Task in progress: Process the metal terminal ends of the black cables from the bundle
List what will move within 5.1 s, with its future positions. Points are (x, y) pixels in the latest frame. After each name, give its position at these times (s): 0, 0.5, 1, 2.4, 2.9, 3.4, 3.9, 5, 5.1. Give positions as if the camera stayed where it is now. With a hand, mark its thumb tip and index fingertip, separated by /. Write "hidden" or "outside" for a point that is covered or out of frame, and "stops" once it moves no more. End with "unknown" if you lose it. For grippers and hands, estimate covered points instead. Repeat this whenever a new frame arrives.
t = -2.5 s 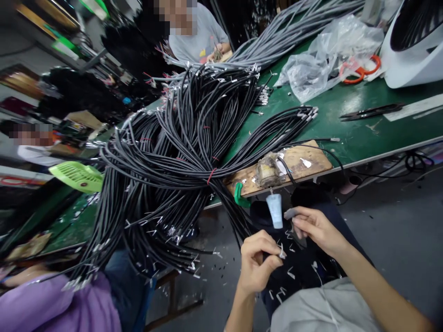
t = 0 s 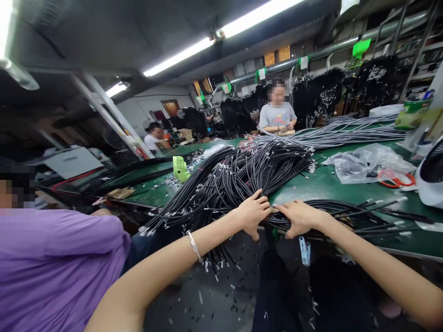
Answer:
black cable bundle with red tie: (270, 214) (219, 176) (231, 117) (254, 190) (254, 192) (252, 198) (254, 200) (252, 205) (252, 204)
left hand: (264, 232)/(275, 212) (223, 169)/(221, 169) (232, 133)/(227, 108) (263, 255)/(283, 248) (284, 266)/(280, 266) (294, 294)/(298, 292) (313, 311)/(315, 304) (299, 290)/(304, 295) (297, 285)/(301, 288)
right hand: (286, 236)/(275, 207) (289, 201)/(281, 197) (314, 120)/(333, 132) (273, 266)/(273, 253) (286, 299)/(285, 274) (325, 311)/(320, 301) (379, 321)/(355, 304) (302, 270)/(308, 291) (307, 266)/(308, 285)

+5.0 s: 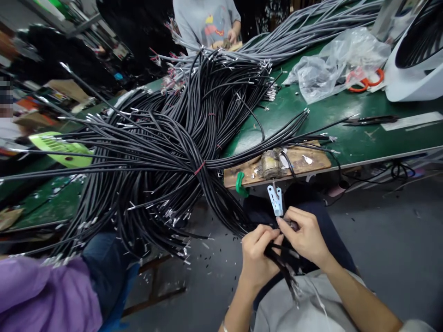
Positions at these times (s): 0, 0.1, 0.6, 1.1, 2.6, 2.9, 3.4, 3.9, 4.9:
left hand: (278, 236)/(284, 238) (275, 232)/(280, 233) (275, 229)/(277, 231) (271, 226)/(271, 249) (279, 222)/(281, 225) (280, 228)/(281, 228) (282, 239)/(289, 238) (279, 236)/(282, 238) (280, 235)/(280, 243)
right hand: (278, 217)/(287, 233) (283, 212)/(287, 227) (281, 219)/(278, 222) (278, 232)/(273, 220) (278, 186)/(268, 200) (296, 186)/(283, 196) (281, 242)/(281, 235) (286, 227)/(282, 231) (284, 227)/(284, 231)

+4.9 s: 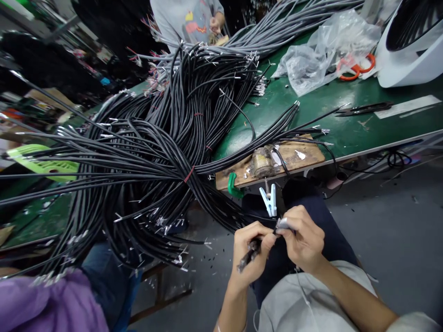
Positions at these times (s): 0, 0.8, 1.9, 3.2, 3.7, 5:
left hand: (276, 235)/(276, 243) (272, 228)/(276, 240) (270, 226)/(266, 232) (264, 234)/(269, 226) (272, 234)/(274, 237) (276, 232)/(274, 239)
right hand: (279, 227)/(280, 231) (287, 217)/(285, 221) (267, 187)/(262, 201) (313, 200)/(314, 197) (278, 223)/(278, 238) (288, 213)/(283, 213)

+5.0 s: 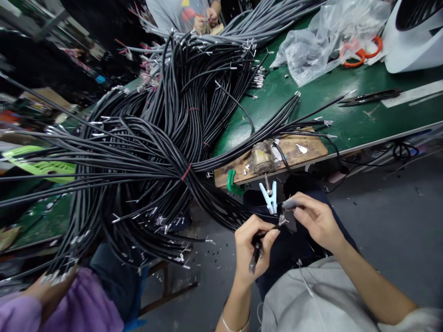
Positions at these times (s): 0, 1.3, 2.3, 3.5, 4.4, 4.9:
black cable bundle with red tie: (186, 172) (186, 173) (186, 172) (185, 172) (192, 169) (201, 167)
left hand: (277, 229)/(276, 236) (280, 232)/(276, 237) (278, 234)/(279, 234) (266, 227)/(270, 236) (274, 223)/(269, 231) (283, 224)/(276, 229)
right hand: (289, 210)/(285, 209) (277, 205)/(285, 216) (288, 210)/(275, 217) (276, 221)/(272, 229) unknown

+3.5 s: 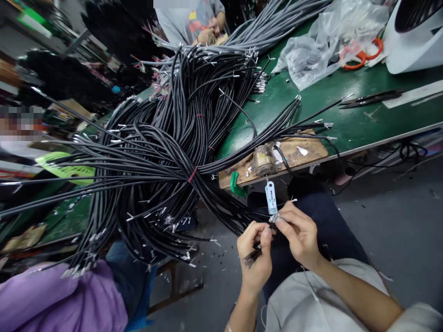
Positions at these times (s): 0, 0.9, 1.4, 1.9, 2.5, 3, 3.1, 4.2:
black cable bundle with red tie: (192, 174) (199, 171) (207, 170) (201, 171) (192, 176) stops
left hand: (268, 227)/(273, 236) (276, 224)/(272, 232) (286, 225)/(279, 231) (278, 222)/(277, 231) (278, 232)/(277, 239) (273, 227)/(266, 232) (274, 225)/(267, 231) (277, 232)/(277, 231)

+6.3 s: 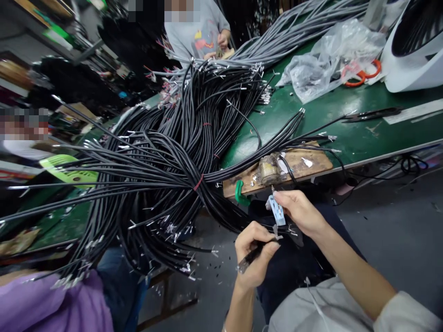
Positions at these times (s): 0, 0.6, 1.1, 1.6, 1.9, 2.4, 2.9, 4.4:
left hand: (279, 242)/(276, 244) (278, 244)/(277, 251) (272, 241)/(276, 259) (286, 254)/(282, 258) (280, 245)/(277, 247) (282, 239)/(282, 245) (286, 243)/(287, 242) (281, 243)/(284, 259)
right hand: (273, 193)/(271, 212) (286, 241)/(280, 245) (282, 236)/(276, 236) (283, 231)/(290, 246) (279, 197)/(269, 210) (291, 195)/(278, 208) (283, 239)/(283, 239) (288, 226)/(284, 230)

